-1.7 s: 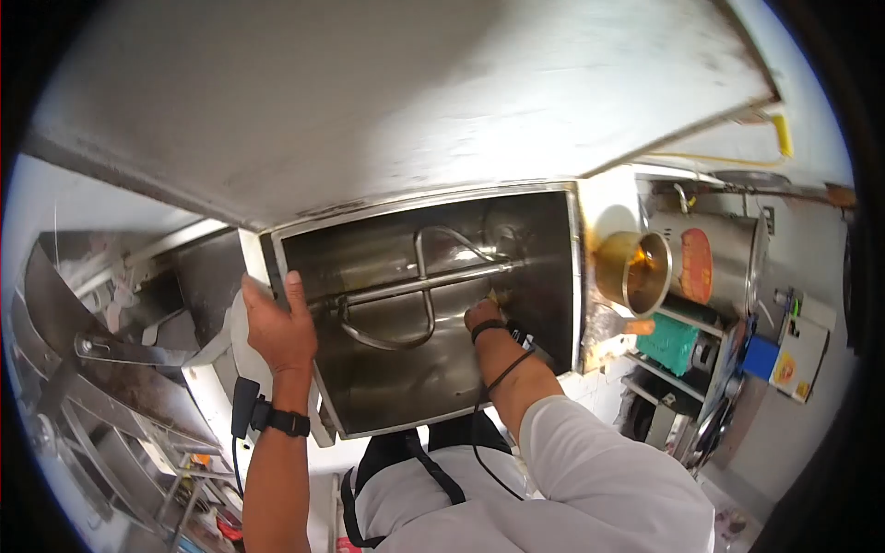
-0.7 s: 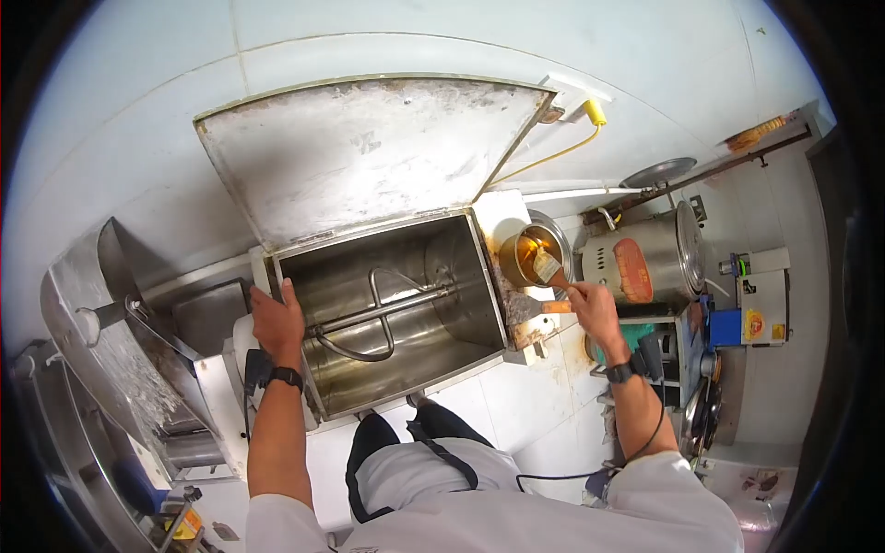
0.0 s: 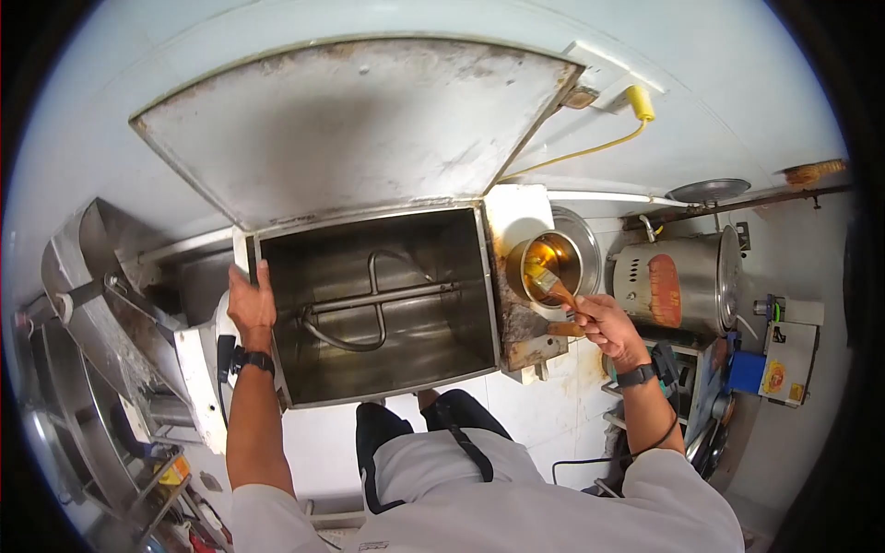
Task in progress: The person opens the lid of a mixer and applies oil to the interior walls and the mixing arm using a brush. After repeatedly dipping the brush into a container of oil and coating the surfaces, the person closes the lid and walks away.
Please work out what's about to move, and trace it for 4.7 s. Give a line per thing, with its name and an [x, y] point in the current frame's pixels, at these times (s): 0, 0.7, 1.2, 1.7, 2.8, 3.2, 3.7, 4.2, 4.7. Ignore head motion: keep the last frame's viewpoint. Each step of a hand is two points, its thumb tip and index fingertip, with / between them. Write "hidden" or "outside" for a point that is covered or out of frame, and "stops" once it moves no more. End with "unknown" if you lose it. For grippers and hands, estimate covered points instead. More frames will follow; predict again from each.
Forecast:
wooden-handled oil brush: [556, 288] [415, 341] [392, 364] [353, 381] [424, 337] [462, 350] [422, 350] [413, 349] [428, 324]
right hand: [578, 297]/[568, 310] [429, 341]/[432, 336] [421, 351]/[412, 347] [397, 369]/[367, 363] [443, 332]/[441, 329] [478, 334]/[471, 337] [440, 337]/[434, 344] [430, 332]/[422, 337] [446, 318]/[445, 317]

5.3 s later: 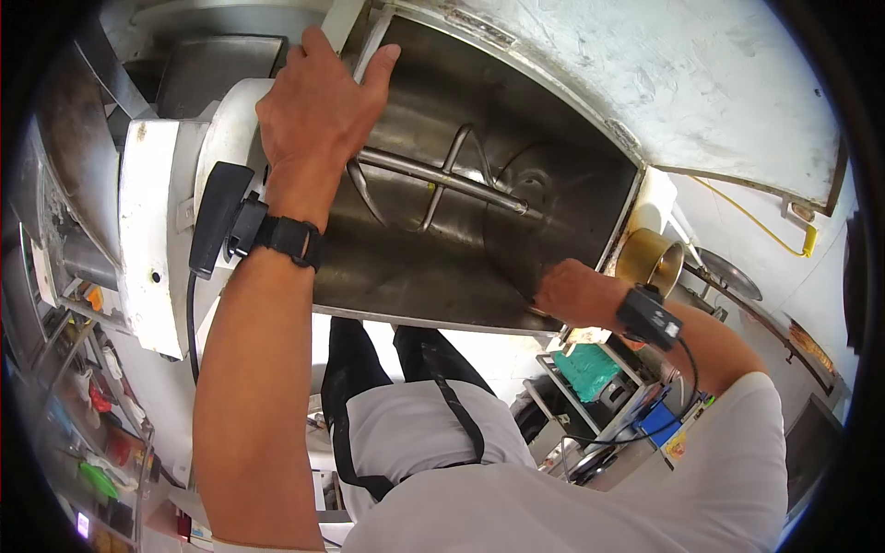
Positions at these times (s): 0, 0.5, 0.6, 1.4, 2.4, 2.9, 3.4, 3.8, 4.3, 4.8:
wooden-handled oil brush: [536, 306] [509, 276] [515, 290] [381, 245] [438, 224] [442, 212] [461, 196] [475, 185] [481, 227] [535, 145]
left hand: [390, 53]/[316, 50] [391, 53]/[317, 48] [391, 54]/[317, 48] [392, 54]/[322, 46] [389, 56]/[316, 40] [389, 57]/[316, 36] [384, 54]/[320, 31] [382, 54]/[312, 31] [386, 56]/[310, 34] [384, 55]/[312, 27]
right hand: [551, 304]/[552, 299] [526, 274]/[530, 277] [540, 287]/[544, 289] [401, 266]/[404, 261] [457, 240]/[455, 229] [444, 228]/[442, 223] [444, 224]/[443, 221] [448, 220]/[450, 224] [494, 246]/[487, 251] [528, 151]/[523, 149]

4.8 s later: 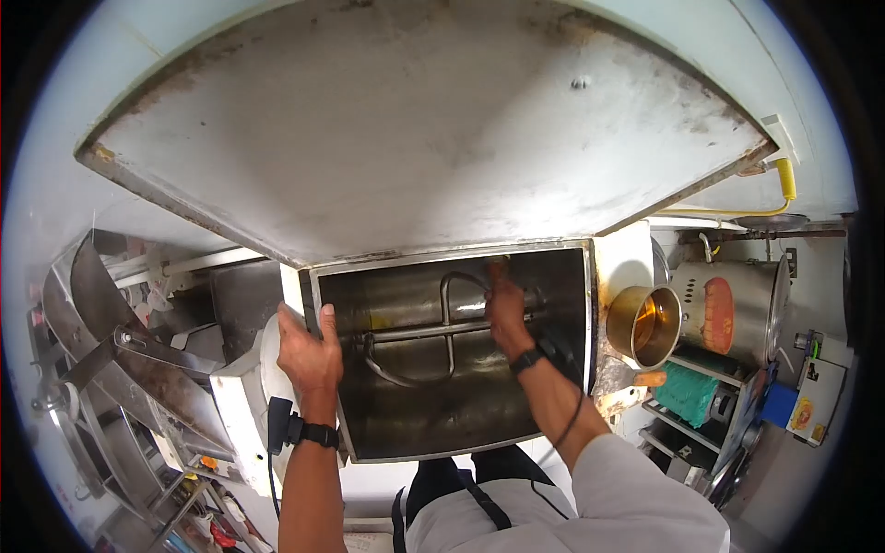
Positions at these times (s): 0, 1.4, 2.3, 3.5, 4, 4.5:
wooden-handled oil brush: [498, 270] [527, 305] [640, 355] [602, 380] [526, 337] [498, 327]
left hand: [326, 308]/[280, 303] [326, 308]/[284, 306] [327, 308]/[287, 305] [331, 310]/[299, 317] [327, 309]/[296, 311] [328, 302]/[298, 307]
right hand: [495, 277]/[489, 279] [515, 320]/[507, 320] [639, 400]/[618, 409] [599, 411]/[584, 408] [519, 331]/[512, 325] [492, 319]/[486, 317]

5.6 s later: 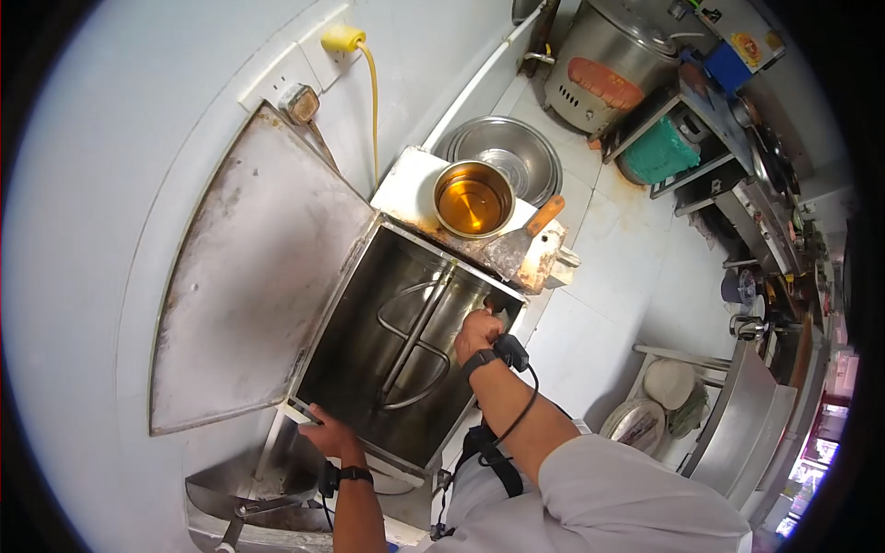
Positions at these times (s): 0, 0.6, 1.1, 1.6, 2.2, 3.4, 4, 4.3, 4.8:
wooden-handled oil brush: [489, 306] [466, 295] [499, 310] [448, 283] [430, 271] [415, 262] [426, 269] [472, 299] [464, 303]
right hand: [469, 331]/[479, 323] [464, 303]/[457, 310] [498, 317]/[492, 323] [453, 292]/[450, 293] [423, 277]/[419, 274] [419, 267]/[410, 267] [442, 281]/[431, 286] [483, 304]/[472, 310] [457, 309]/[456, 311]

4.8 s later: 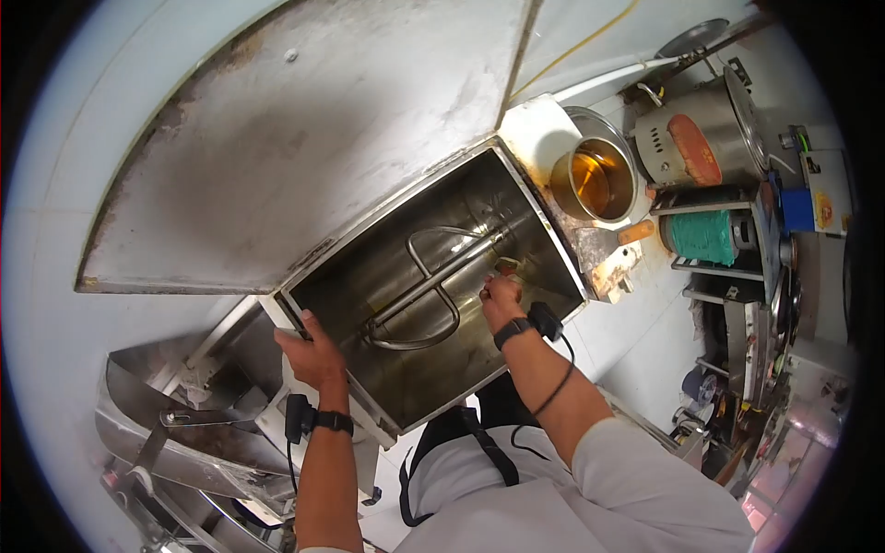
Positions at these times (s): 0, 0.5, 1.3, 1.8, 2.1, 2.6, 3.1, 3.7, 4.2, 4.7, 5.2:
wooden-handled oil brush: [503, 270] [498, 270] [468, 250] [483, 230] [442, 229] [440, 257] [440, 281] [429, 293] [399, 300] [390, 316] [426, 284]
right hand: [493, 272]/[492, 275] [499, 293]/[499, 288] [476, 261]/[490, 265] [489, 218]/[495, 212] [443, 231]/[451, 224] [449, 267]/[450, 264] [463, 286]/[466, 280] [438, 312]/[441, 308] [418, 293]/[412, 294] [412, 309]/[405, 311] [455, 292]/[457, 291]

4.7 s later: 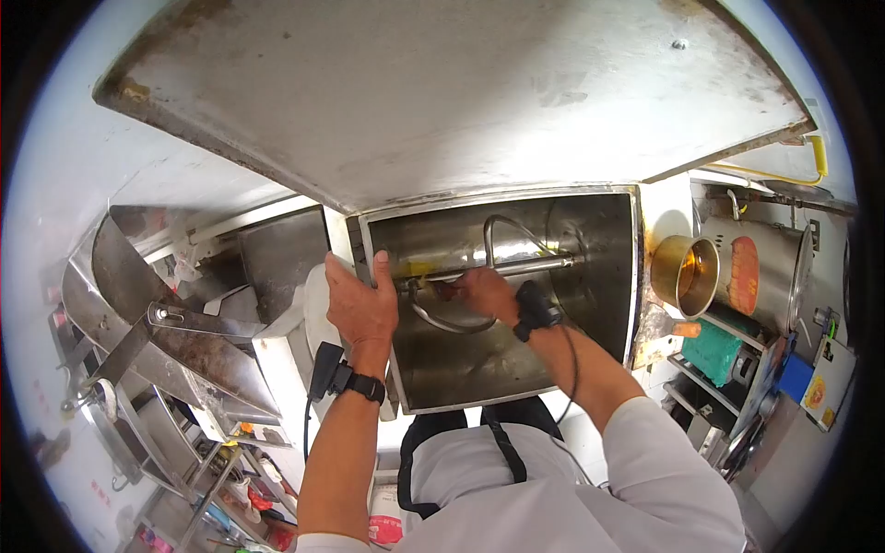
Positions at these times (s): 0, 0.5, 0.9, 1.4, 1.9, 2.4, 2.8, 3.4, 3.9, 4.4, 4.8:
wooden-handled oil brush: [441, 289] [492, 276] [505, 315] [425, 312] [427, 276] [451, 289] [426, 263] [438, 258] [404, 283] [517, 323] [519, 354]
right hand: [468, 293]/[459, 291] [517, 297]/[517, 297] [518, 325]/[518, 319] [453, 315]/[442, 314] [450, 274]/[436, 275] [469, 299]/[459, 292] [455, 265]/[448, 262] [448, 252]/[449, 252] [432, 297]/[432, 291] [543, 328]/[533, 318] [542, 347]/[544, 343]

